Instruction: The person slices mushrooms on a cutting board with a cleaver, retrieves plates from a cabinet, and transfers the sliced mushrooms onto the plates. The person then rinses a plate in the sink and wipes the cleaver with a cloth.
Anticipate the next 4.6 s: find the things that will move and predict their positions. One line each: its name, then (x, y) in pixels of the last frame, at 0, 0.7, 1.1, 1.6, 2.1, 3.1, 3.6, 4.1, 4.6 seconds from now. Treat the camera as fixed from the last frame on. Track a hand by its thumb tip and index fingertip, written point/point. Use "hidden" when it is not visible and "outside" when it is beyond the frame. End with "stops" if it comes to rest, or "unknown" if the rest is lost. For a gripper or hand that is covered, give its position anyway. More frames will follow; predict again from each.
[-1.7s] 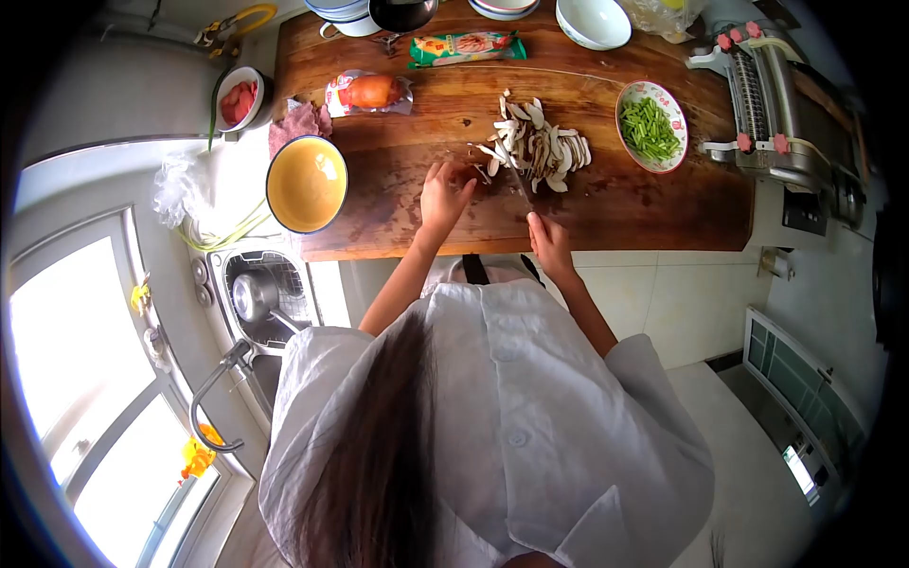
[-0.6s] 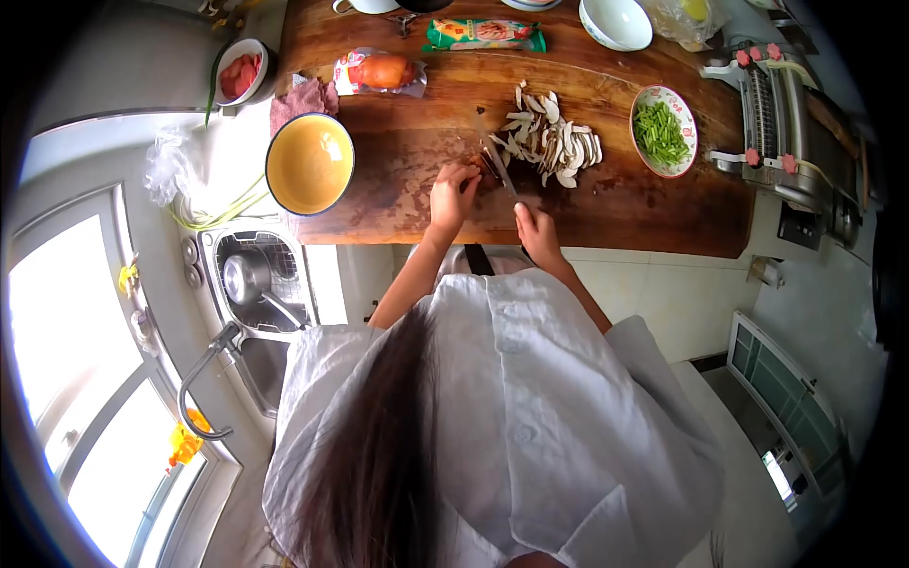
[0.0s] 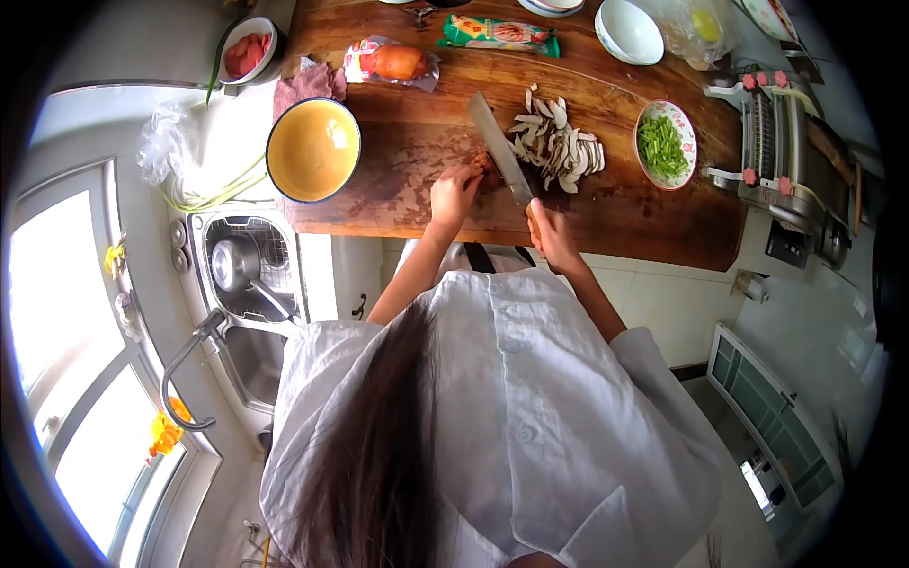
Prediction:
cleaver with wooden handle: (507, 163) (503, 164) (503, 165) (501, 159) (493, 166) (495, 165) (508, 147) (495, 168) (491, 149)
right hand: (535, 200)/(535, 229) (519, 202)/(517, 223) (530, 201)/(528, 232) (516, 202)/(516, 226) (517, 205)/(522, 232) (524, 200)/(526, 233) (526, 188)/(517, 212) (522, 205)/(524, 237) (509, 193)/(504, 220)

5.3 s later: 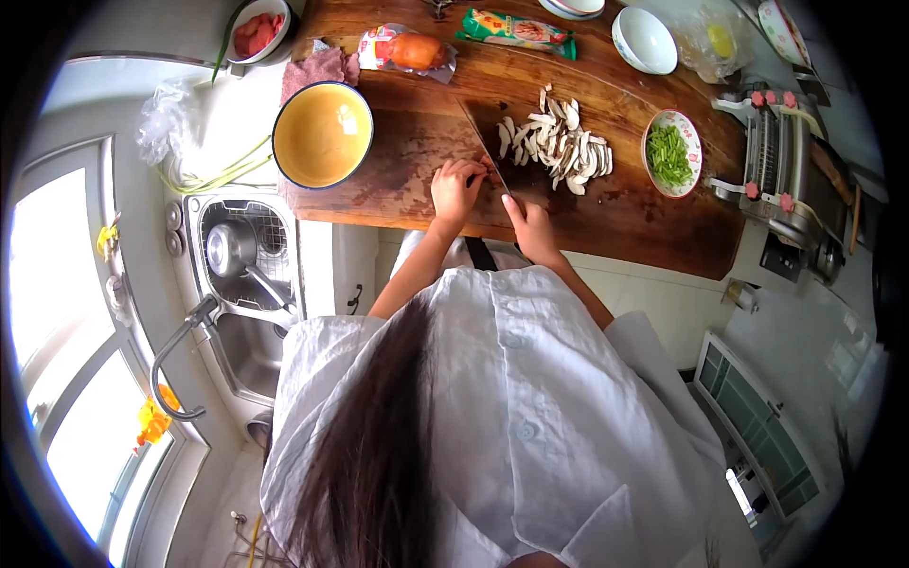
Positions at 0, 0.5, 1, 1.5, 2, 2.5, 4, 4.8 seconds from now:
cleaver with wooden handle: (490, 160) (506, 159) (501, 156) (499, 165) (503, 144) (493, 164) (489, 170) (543, 145)
right hand: (507, 200)/(513, 217) (529, 200)/(528, 229) (514, 197)/(515, 222) (522, 205)/(523, 233) (517, 187)/(512, 210) (513, 206)/(516, 228) (515, 203)/(526, 225) (566, 184)/(543, 211)

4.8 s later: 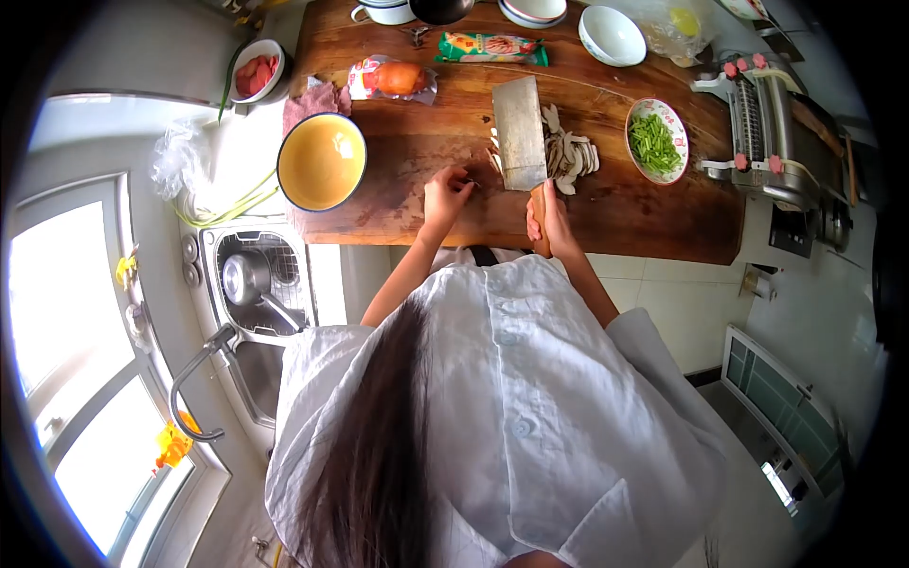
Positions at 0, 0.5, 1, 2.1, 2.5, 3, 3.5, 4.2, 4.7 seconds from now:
cleaver with wooden handle: (523, 148) (529, 157) (515, 192) (605, 181) (611, 195) (597, 193) (572, 167) (570, 163) (570, 158)
brown mushroom piece: (473, 179) (504, 147) hidden hidden hidden hidden hidden hidden hidden
left hand: (469, 186)/(465, 175) (469, 145)/(460, 136) (546, 180)/(554, 176) (522, 159)/(506, 127) (518, 162)/(506, 126) (533, 152)/(515, 118) (570, 146)/(555, 112) (555, 138)/(539, 107) (508, 150)/(504, 149)
right hand: (550, 181)/(532, 211) (545, 207)/(556, 222) (540, 236)/(559, 233) (609, 217)/(612, 233) (621, 232)/(603, 248) (621, 227)/(597, 242) (592, 198)/(572, 216) (579, 196)/(588, 199) (581, 197)/(599, 195)

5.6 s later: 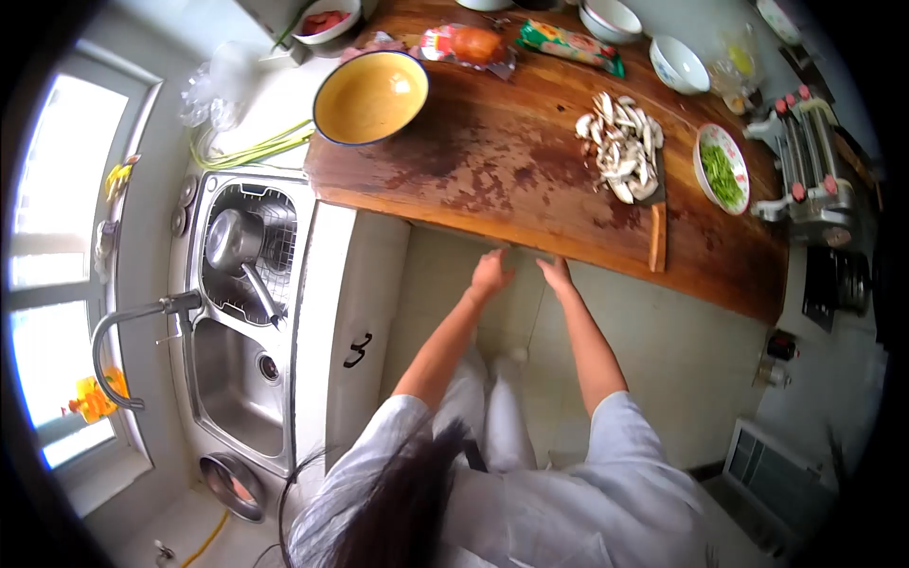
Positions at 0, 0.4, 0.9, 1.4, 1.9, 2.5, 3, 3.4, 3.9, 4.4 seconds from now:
white cabinet door with black handle: hidden (453, 232) (405, 277) (393, 271) (390, 273) (390, 273) (390, 273) (390, 273) (390, 273) (397, 278)
white cabinet door with black handle: hidden (604, 278) (628, 328) (638, 319) (633, 322) (633, 322) (633, 322) (633, 322) (633, 322) (626, 330)
white deep plate with red leaf pattern: hidden hidden (526, 227) (526, 227) (526, 227) (527, 202) (522, 297) (527, 347) (522, 173) (514, 172)
pink flower-patterned plate: hidden hidden (526, 231) (526, 231) (526, 231) (525, 215) (522, 303) (529, 361) (530, 183) (529, 181)
left hand: (514, 271)/(506, 247) (520, 282)/(510, 258) (416, 341)/(403, 335) (391, 340)/(383, 334) (450, 319)/(435, 316) (506, 205)/(504, 198) (493, 308)/(494, 287) (482, 379)/(478, 334) (488, 200)/(480, 167) (388, 318)/(365, 314)
right hand: (534, 258)/(549, 241) (531, 285)/(540, 273) (621, 390)/(630, 383) (634, 389)/(645, 385) (558, 315)/(560, 313) (548, 209)/(548, 201) (546, 316)/(546, 307) (571, 384)/(573, 365) (574, 203)/(574, 184) (661, 352)/(672, 344)

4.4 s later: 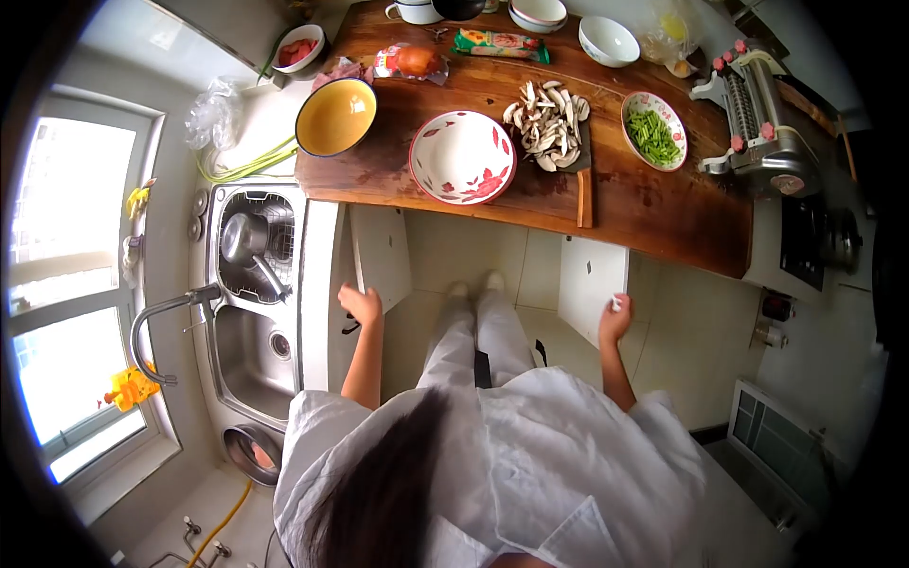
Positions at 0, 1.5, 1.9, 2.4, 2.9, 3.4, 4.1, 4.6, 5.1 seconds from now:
cleaver with wooden handle: (574, 145) (574, 145) (574, 145) (574, 145) (574, 150) (571, 147) (579, 134) (514, 107) (501, 69)
pile of sliced mushrooms: (548, 124) (548, 124) (548, 124) (548, 124) (557, 123) (560, 114) (566, 97) (502, 79) (490, 62)
white cabinet door with black handle: (381, 256) (444, 210) hidden hidden hidden hidden hidden hidden hidden
white deep plate with red leaf pattern: (462, 158) (462, 163) (471, 107) (485, 77) stops
left hand: (370, 286)/(352, 284) (425, 166)/(415, 165) (425, 113)/(418, 119) (445, 81)/(433, 80) (556, 141)/(534, 98) (575, 148)/(566, 104) (578, 130)/(579, 90) (511, 107)/(503, 74) (503, 74)/(499, 61)
right hand: (609, 301)/(618, 293) (532, 173)/(544, 170) (515, 115)/(517, 119) (540, 85)/(543, 84) (579, 207)/(594, 202) (568, 203)/(570, 196) (572, 198)/(575, 190) (524, 168)/(523, 163) (520, 71)/(530, 72)

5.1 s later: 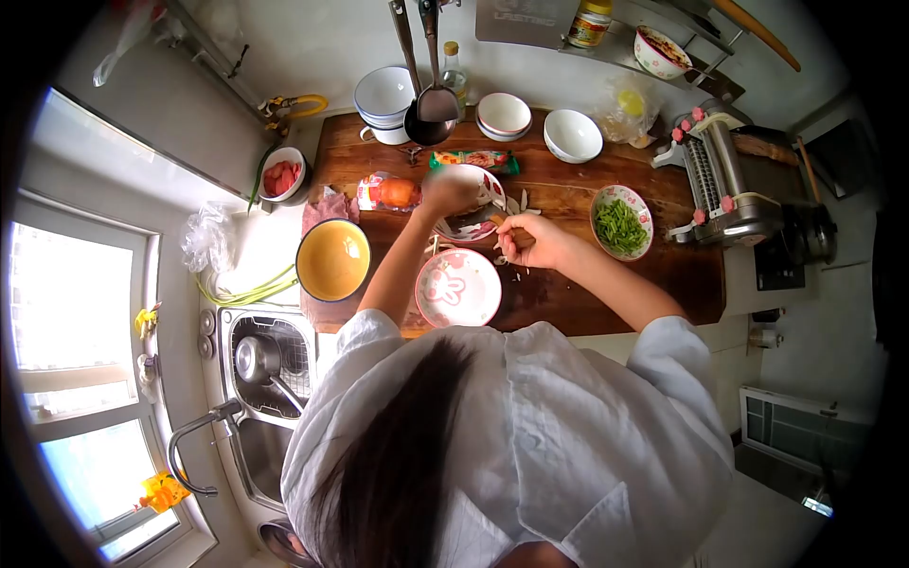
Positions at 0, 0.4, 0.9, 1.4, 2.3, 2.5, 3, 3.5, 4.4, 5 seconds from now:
cleaver with wooden handle: (480, 216) (483, 220) (517, 228) (555, 227) (553, 212) (552, 216) (543, 251) (540, 267) (501, 206) (521, 208)
left hand: (480, 207)/(474, 189) (465, 216)/(473, 186) (432, 207)/(429, 195) (435, 248)/(417, 233) (527, 223)/(517, 196) (525, 246)/(524, 224) (529, 262)/(497, 240) (545, 270)/(532, 243) (468, 206)/(470, 180) (408, 260)/(406, 257)
right hand: (498, 228)/(507, 229) (526, 226)/(535, 226) (577, 274)/(579, 270) (561, 293)/(567, 285) (585, 259)/(586, 258) (588, 260)/(589, 259) (583, 297)/(589, 298) (564, 321)/(566, 322) (518, 269)/(530, 277) (534, 270)/(540, 274)

